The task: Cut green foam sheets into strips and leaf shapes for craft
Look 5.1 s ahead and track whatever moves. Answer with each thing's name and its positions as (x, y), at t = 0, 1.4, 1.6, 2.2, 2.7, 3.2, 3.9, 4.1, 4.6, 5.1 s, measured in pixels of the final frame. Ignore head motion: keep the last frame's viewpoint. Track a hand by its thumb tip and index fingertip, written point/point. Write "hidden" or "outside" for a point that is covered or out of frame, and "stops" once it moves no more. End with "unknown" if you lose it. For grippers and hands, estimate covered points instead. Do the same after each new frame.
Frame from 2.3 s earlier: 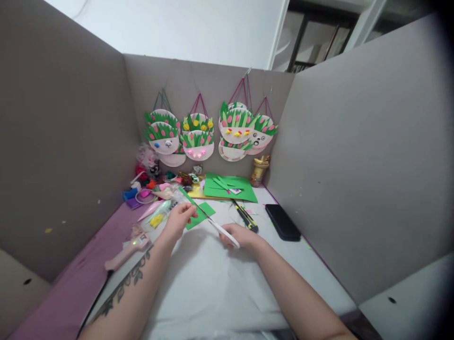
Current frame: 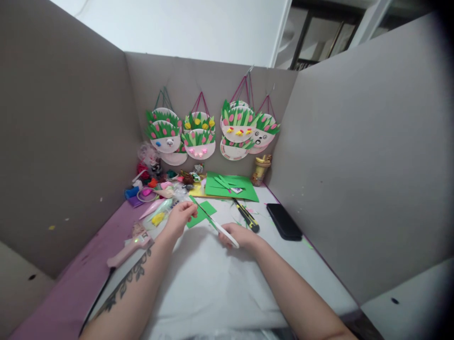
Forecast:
white-handled scissors: (216, 225) (219, 225) (220, 223) (225, 214) (236, 203) (223, 215) (226, 213) (220, 219) (213, 226) (213, 226)
narrow green foam strip: (200, 209) (208, 227) (209, 228) (205, 203) (222, 217) (208, 217) (205, 211) (183, 198) (175, 197) (178, 195)
left hand: (197, 206)/(194, 212) (201, 212)/(196, 218) (200, 212)/(197, 218) (202, 207)/(200, 207) (218, 223)/(218, 220) (209, 211)/(204, 216) (216, 218)/(211, 224) (200, 204)/(197, 212) (195, 200)/(193, 205) (197, 201)/(194, 207)
right hand: (226, 244)/(223, 243) (226, 241)/(227, 241) (227, 238)/(227, 238) (222, 227)/(224, 228) (220, 220)/(225, 217) (216, 228)/(218, 224) (218, 224)/(221, 221) (215, 231)/(217, 230) (218, 248)/(215, 241) (221, 247)/(217, 242)

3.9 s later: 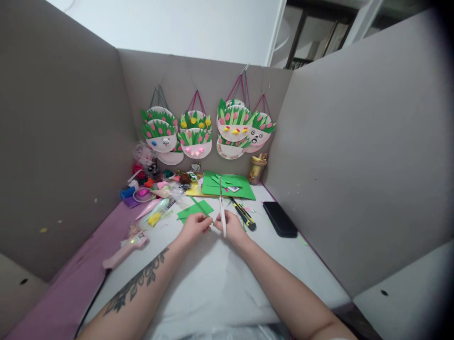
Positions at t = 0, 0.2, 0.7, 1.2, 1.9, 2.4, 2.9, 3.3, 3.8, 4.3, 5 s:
white-handled scissors: (222, 212) (215, 218) (208, 225) (208, 226) (210, 225) (210, 226) (220, 215) (229, 217) stops
narrow green foam strip: (202, 211) (180, 198) (171, 197) (174, 195) (177, 194) (177, 194) (185, 196) (216, 212) (218, 218) (221, 220) (225, 216)
left hand: (213, 217)/(208, 223) (197, 204)/(194, 211) (192, 200)/(190, 204) (194, 200)/(191, 207) (189, 199)/(188, 206) (190, 199)/(188, 206) (196, 204)/(193, 209) (214, 225)/(211, 225) (220, 226)/(217, 232) (216, 228)/(215, 234) (215, 224)/(213, 230)
right hand: (215, 223)/(218, 220) (211, 231)/(214, 229) (215, 247)/(212, 240) (218, 246)/(214, 241) (220, 242)/(217, 240) (220, 242)/(218, 241) (223, 225)/(228, 226) (225, 214)/(224, 215) (216, 218)/(222, 225) (228, 211)/(231, 216) (236, 205)/(238, 211)

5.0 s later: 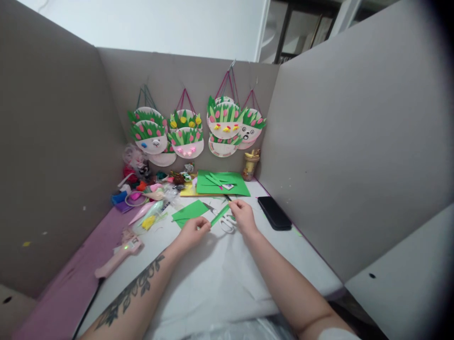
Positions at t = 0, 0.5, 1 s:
narrow green foam strip: (220, 214) (218, 210) (234, 203)
left hand: (210, 223)/(209, 230) (209, 223)/(209, 227) (204, 219)/(205, 216)
right hand: (230, 203)/(233, 209) (214, 212)/(219, 215) (230, 203)/(235, 206)

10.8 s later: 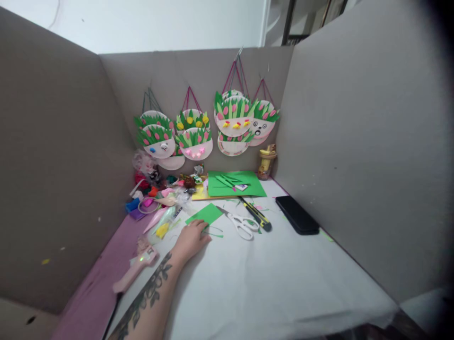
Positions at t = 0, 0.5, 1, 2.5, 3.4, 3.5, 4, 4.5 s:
white-handled scissors: (237, 221) (237, 221) (237, 221) (241, 219) (255, 231) stops
left hand: (209, 237)/(209, 225) (205, 234)/(206, 223) (196, 228)/(197, 225) (203, 233)/(204, 234) (203, 231)/(204, 231) (203, 231)/(204, 231) (192, 218)/(195, 219) (200, 222)/(203, 223)

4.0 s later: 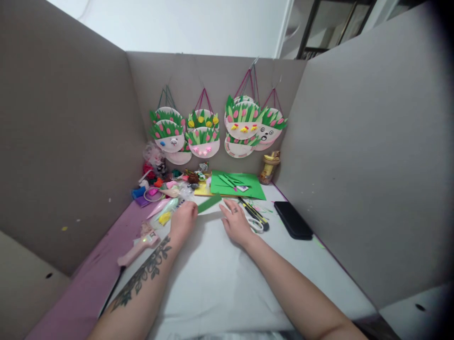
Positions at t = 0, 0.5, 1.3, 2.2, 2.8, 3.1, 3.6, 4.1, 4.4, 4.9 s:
small green foam rectangle: (208, 203) (211, 209) (211, 217) stops
left hand: (194, 210)/(196, 211) (201, 214)/(203, 216) (203, 223)/(205, 226) (197, 227)/(199, 231) (201, 225)/(201, 226) (201, 222)/(201, 227) (199, 221)/(197, 224) (197, 220)/(196, 223) (201, 222)/(207, 222) (205, 225)/(204, 227)
right hand: (225, 219)/(219, 208) (217, 231)/(218, 215) (219, 224)/(218, 226) (230, 223)/(228, 225) (225, 221)/(223, 222) (224, 218)/(223, 220) (224, 217)/(224, 218) (226, 218)/(225, 217) (233, 218)/(226, 215) (224, 225)/(218, 223)

